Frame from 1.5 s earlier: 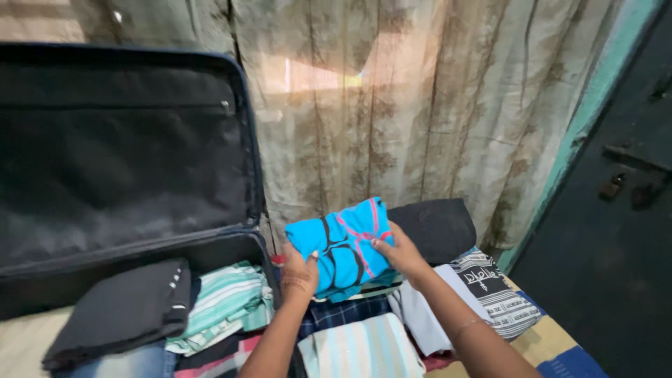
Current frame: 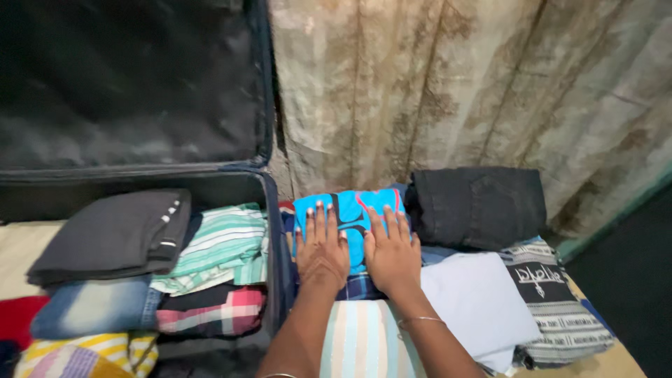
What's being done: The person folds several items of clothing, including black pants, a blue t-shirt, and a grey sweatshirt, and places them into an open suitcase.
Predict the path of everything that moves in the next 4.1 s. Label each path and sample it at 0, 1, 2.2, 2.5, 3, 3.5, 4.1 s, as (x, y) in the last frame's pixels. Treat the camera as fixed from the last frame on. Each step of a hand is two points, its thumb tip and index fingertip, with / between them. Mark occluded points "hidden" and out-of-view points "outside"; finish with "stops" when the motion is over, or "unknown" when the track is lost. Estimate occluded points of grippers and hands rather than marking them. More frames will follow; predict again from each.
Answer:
bright blue printed t-shirt: (350, 224) (335, 247) stops
grey sweatshirt: (116, 236) (116, 236) (124, 225) outside (16, 239) (62, 240) (146, 237)
left hand: (343, 236)/(328, 206) (133, 190)/(152, 192) (98, 241)/(82, 233) (23, 260)/outside outside/(37, 210) (149, 310)/(187, 295) (20, 90)/(72, 120)
right hand: (366, 235)/(371, 209) (182, 182)/(177, 179) (156, 215)/(172, 227) (6, 101)/(18, 136) outside outside (77, 242)/(97, 163)

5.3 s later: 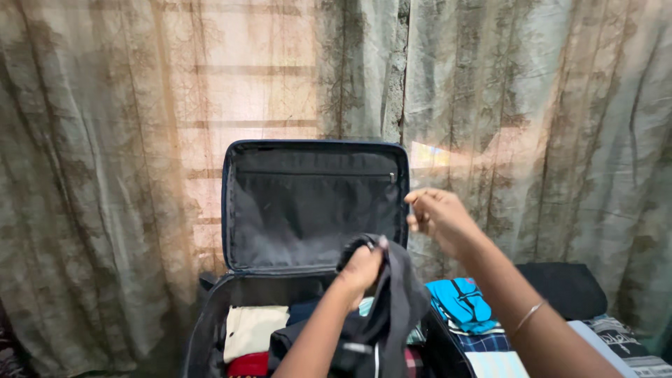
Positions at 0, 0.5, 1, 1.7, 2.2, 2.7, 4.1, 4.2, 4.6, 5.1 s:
grey sweatshirt: (388, 305) (378, 290) (405, 258) (408, 241) (384, 266) (392, 229) (386, 255) (381, 255) (392, 268) (410, 258)
left hand: (380, 237)/(386, 256) (378, 208)/(382, 220) (396, 247)/(382, 262) (393, 211)/(374, 190) (369, 176)/(356, 162) (344, 156)/(321, 149) (337, 207)/(364, 226) (327, 214)/(371, 221) (339, 186)/(354, 188) (346, 189)/(350, 199)
right hand: (411, 201)/(404, 202) (389, 260)/(388, 243) (433, 194)/(440, 171) (457, 202)/(461, 219) (399, 268)/(389, 255) (459, 180)/(454, 167) (410, 196)/(401, 201) (406, 182)/(395, 182) (457, 193)/(407, 210) (419, 158)/(414, 160)

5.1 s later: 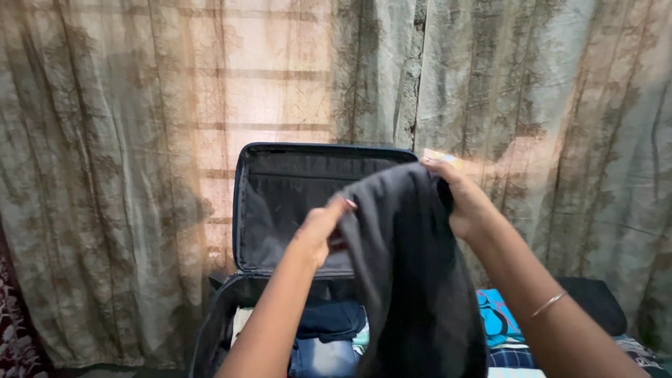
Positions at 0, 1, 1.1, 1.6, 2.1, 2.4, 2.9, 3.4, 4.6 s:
grey sweatshirt: (415, 273) (404, 268) (409, 272) (412, 276) (412, 277) (388, 285) (389, 301) (386, 307) (330, 232)
left hand: (350, 199)/(355, 210) (353, 183)/(351, 182) (359, 192)/(354, 187) (359, 200)/(362, 206) (354, 244)/(371, 252) (349, 237)/(336, 240) (350, 241)/(348, 231) (369, 266)/(361, 223) (317, 240)/(334, 234)
right hand: (426, 169)/(421, 172) (442, 186)/(447, 178) (447, 184)/(449, 181) (479, 177)/(455, 184) (435, 194)/(417, 208) (420, 235)/(411, 236) (431, 236)/(422, 245) (409, 273)/(423, 219) (369, 270)/(359, 251)

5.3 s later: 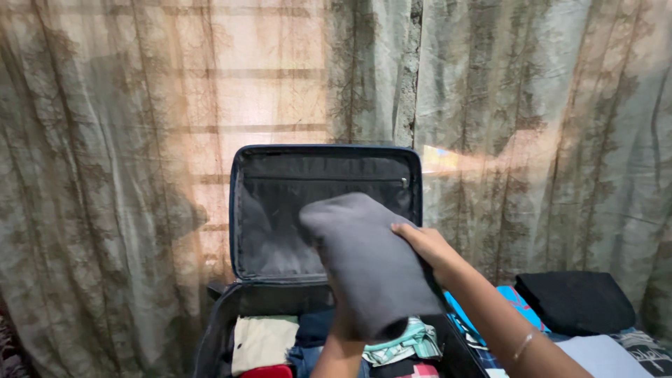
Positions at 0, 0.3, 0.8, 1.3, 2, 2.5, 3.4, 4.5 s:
grey sweatshirt: (370, 262) (392, 281) (413, 293) (536, 306) (621, 290) (564, 275) (563, 349) (589, 346)
left hand: (328, 254)/(361, 232) (344, 255)/(357, 237) (353, 249)/(378, 254) (423, 228)/(413, 221) (491, 202)/(467, 209) (452, 233)/(432, 230) (482, 320)/(459, 310) (532, 360)/(520, 325)
right hand: (392, 226)/(389, 241) (418, 241)/(402, 262) (433, 247)/(430, 236) (515, 257)/(490, 236) (608, 274)/(564, 251) (577, 235)/(568, 233) (576, 314)/(578, 313) outside

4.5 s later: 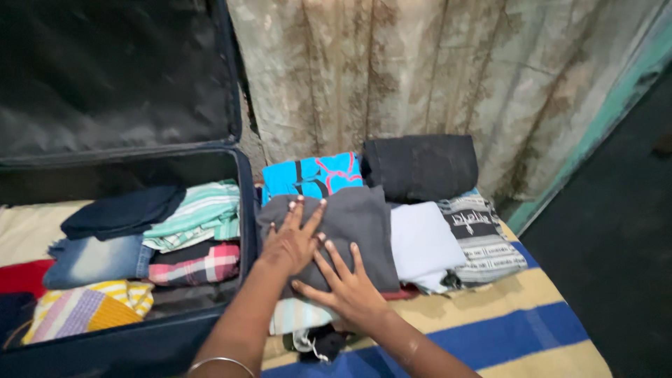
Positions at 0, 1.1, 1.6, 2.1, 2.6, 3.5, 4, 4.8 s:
grey sweatshirt: (336, 236) (338, 266) (332, 264) (327, 259) (321, 256) stops
pale lavender folded garment: (423, 244) (423, 244) (423, 244) (423, 244) (423, 244) (412, 249) (417, 267) (416, 242)
left hand: (321, 241)/(321, 205) (336, 260)/(320, 224) (338, 248)/(332, 216) (319, 227)/(304, 225) (310, 210)/(307, 190) (396, 223)/(380, 202) (414, 245)/(406, 221) (268, 160)/(274, 159)
right hand: (333, 329)/(295, 289) (351, 230)/(363, 204) (349, 219)/(358, 217) (340, 208)/(350, 210) (335, 192)/(341, 182) (413, 199)/(427, 204) (422, 224)/(440, 229) (319, 167)/(307, 168)

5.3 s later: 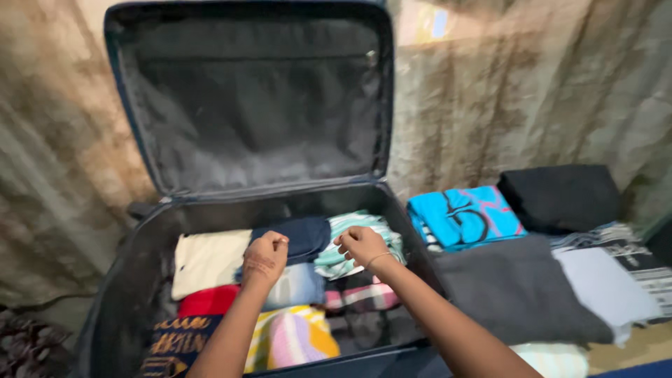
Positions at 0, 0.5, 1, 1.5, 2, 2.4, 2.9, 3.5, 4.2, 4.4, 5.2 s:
dark navy pants: (296, 236) (282, 235) (281, 238) (259, 235) (246, 216) (347, 200) (403, 222) (326, 221) (289, 238) (288, 240) (329, 160)
left hand: (285, 238)/(286, 239) (272, 266)/(270, 248) (275, 264)/(273, 252) (271, 252)/(248, 214) (227, 172)/(245, 163) (287, 122)/(297, 124) (309, 121)/(313, 130) (270, 168)/(252, 144) (199, 127)/(222, 135) (216, 148)/(159, 167) (227, 102)/(197, 73)
right hand: (344, 239)/(337, 245) (308, 252)/(303, 246) (313, 254)/(305, 242) (266, 201)/(267, 196) (242, 168)/(245, 130) (385, 154)/(369, 162) (437, 161)/(436, 144) (355, 114)/(346, 133) (280, 239)/(282, 224) (321, 187)/(314, 186) (473, 90)/(477, 66)

